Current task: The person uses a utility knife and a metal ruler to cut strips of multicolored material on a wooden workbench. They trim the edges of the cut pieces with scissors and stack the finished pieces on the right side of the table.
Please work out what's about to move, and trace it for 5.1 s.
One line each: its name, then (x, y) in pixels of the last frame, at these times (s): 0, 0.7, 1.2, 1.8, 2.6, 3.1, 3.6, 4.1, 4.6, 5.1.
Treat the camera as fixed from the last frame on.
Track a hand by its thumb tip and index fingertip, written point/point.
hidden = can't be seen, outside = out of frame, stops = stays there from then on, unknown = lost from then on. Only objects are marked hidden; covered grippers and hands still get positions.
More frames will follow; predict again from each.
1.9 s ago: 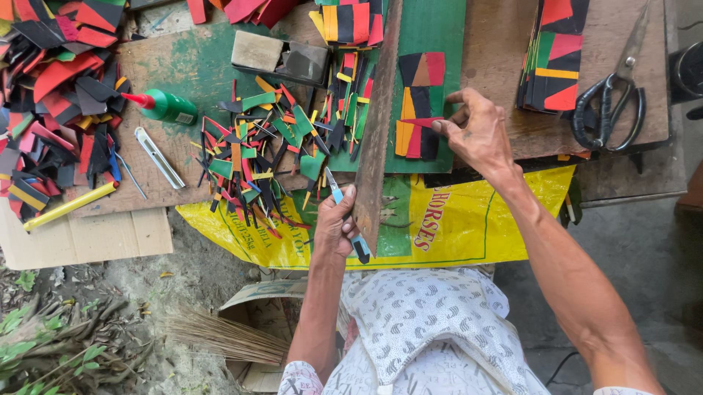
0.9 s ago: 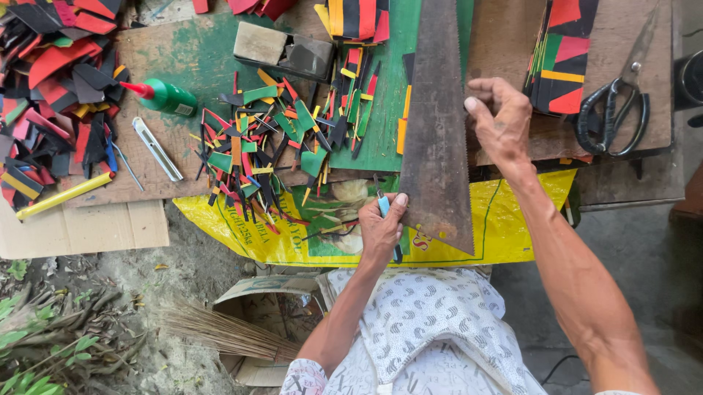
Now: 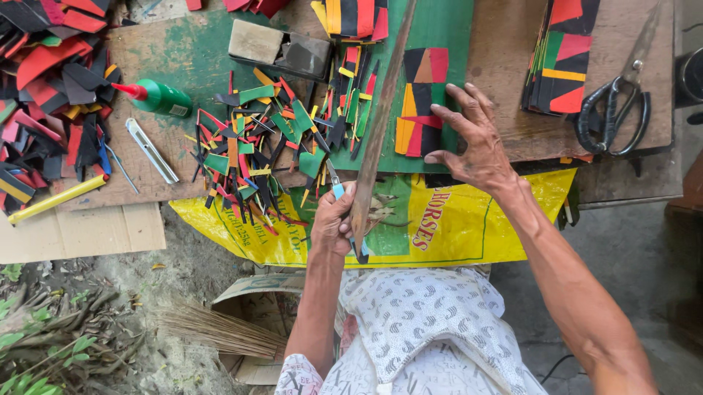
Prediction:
rusty saw blade used as a ruler: (380, 118) (439, 118) (436, 107) stops
light blue utility knife: (344, 208) (387, 216) (388, 200) stops
left hand: (349, 187)/(357, 191) (404, 195)/(406, 197) (401, 179)/(402, 179) stops
right hand: (427, 164)/(434, 109) (440, 94)/(450, 61) (423, 92)/(429, 63) (419, 95)/(425, 60) stops

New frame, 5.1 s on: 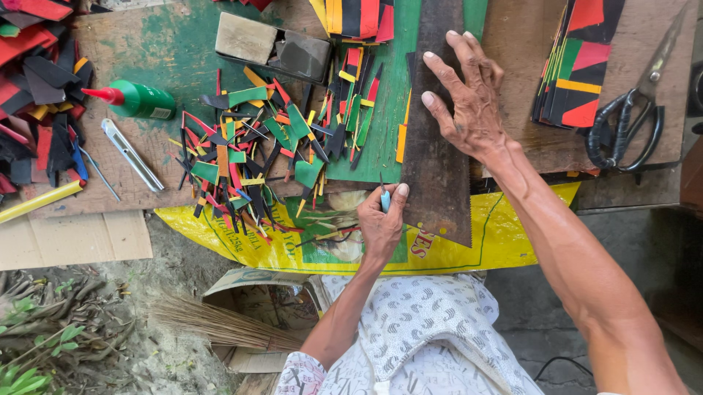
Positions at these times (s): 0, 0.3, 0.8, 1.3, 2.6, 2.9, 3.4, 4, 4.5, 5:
rusty saw blade used as a ruler: (439, 113) (437, 113) (435, 88) stops
light blue utility knife: (386, 208) (383, 209) (349, 199) (401, 92) (405, 121) (405, 134) (402, 184) (299, 147) (274, 106) (307, 124)
left hand: (404, 188)/(405, 191) (400, 190)/(401, 195) (347, 170)/(351, 157) (408, 78)/(408, 77) (408, 117)/(407, 120) (407, 132)/(408, 129) (403, 186)/(403, 173) (292, 117)/(310, 126) (280, 89)/(297, 113) (294, 89)/(306, 113)
right hand: (425, 98)/(428, 60) (418, 151)/(425, 61) (417, 148)/(424, 67) (419, 145)/(417, 65) (424, 144)/(416, 67) (420, 146)/(418, 65) (415, 151)/(420, 60) (419, 147)/(422, 54) stops

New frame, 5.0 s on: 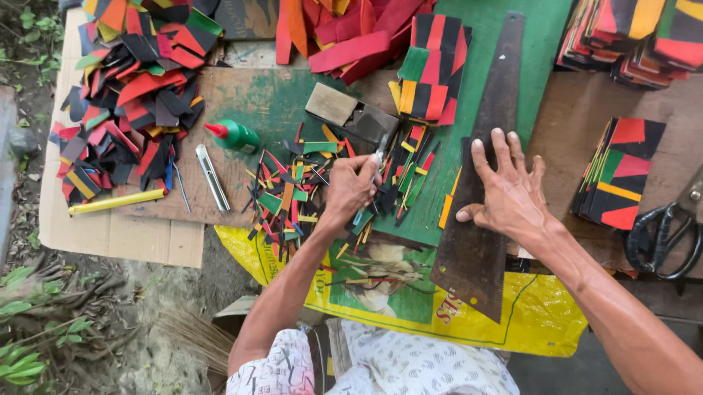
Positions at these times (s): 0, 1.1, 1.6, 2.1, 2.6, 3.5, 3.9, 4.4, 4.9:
light blue utility knife: (371, 178) (364, 174) (352, 162) (351, 153) (360, 164) (362, 156) (356, 152) (348, 157) (457, 172)
left hand: (369, 148)/(372, 168) (364, 144)/(370, 166) (357, 149)/(365, 164) (363, 145)/(360, 144) (362, 149)/(358, 149) (364, 142)/(363, 142) (361, 144)/(359, 142) (353, 136)/(360, 152) (465, 162)/(468, 162)

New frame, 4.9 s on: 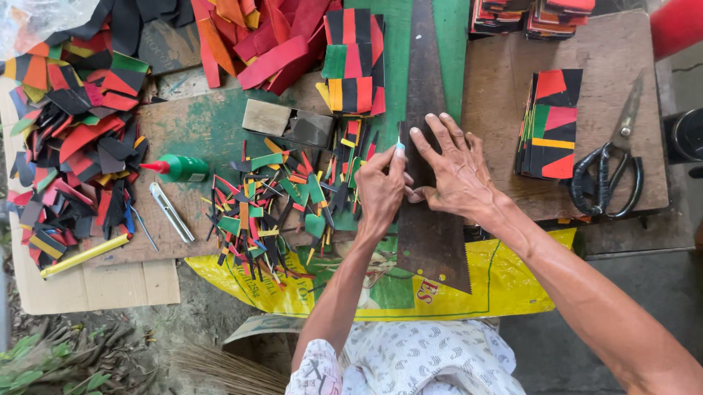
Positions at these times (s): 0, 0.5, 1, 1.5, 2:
light blue utility knife: (399, 160) (400, 157) (401, 157) (399, 170) (401, 191)
left hand: (403, 149)/(408, 147) (405, 140)/(410, 150) (404, 149)/(402, 156) (404, 169)/(400, 177) (403, 191)/(402, 195)

